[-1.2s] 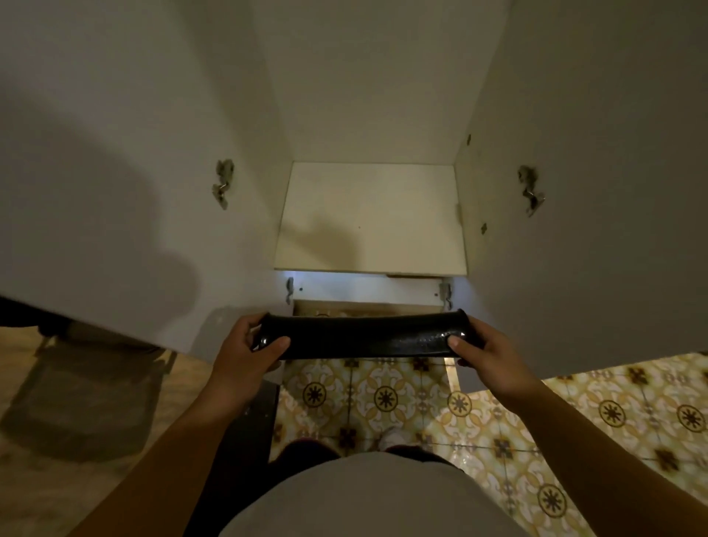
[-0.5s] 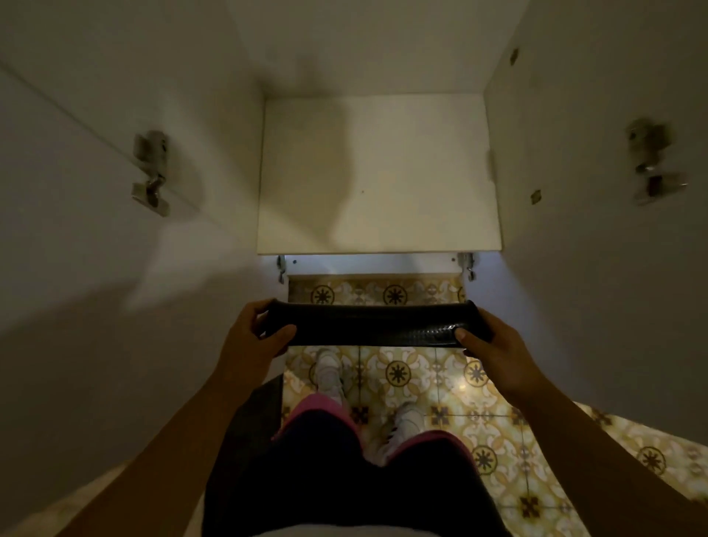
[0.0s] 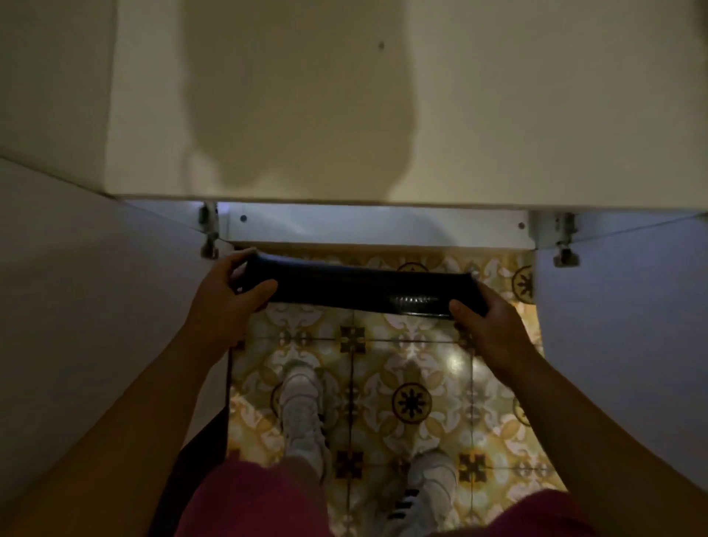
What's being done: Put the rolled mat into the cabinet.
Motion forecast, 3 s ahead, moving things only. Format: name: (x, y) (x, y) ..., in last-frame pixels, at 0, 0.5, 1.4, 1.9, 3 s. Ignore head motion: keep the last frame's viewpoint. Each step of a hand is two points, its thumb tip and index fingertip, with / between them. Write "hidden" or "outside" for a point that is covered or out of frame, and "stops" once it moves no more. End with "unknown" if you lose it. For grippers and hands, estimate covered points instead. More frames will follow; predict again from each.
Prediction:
black rolled mat: (361, 286) (328, 232) (327, 216) (319, 201) (253, 174)
left hand: (269, 282)/(257, 251) (265, 235)/(248, 212) (280, 238)/(258, 211) (274, 245)/(250, 216) (278, 228)/(246, 228)
right hand: (450, 299)/(453, 278) (390, 235)/(393, 217) (369, 216)/(391, 218) (318, 200)/(351, 192) (261, 211)/(273, 180)

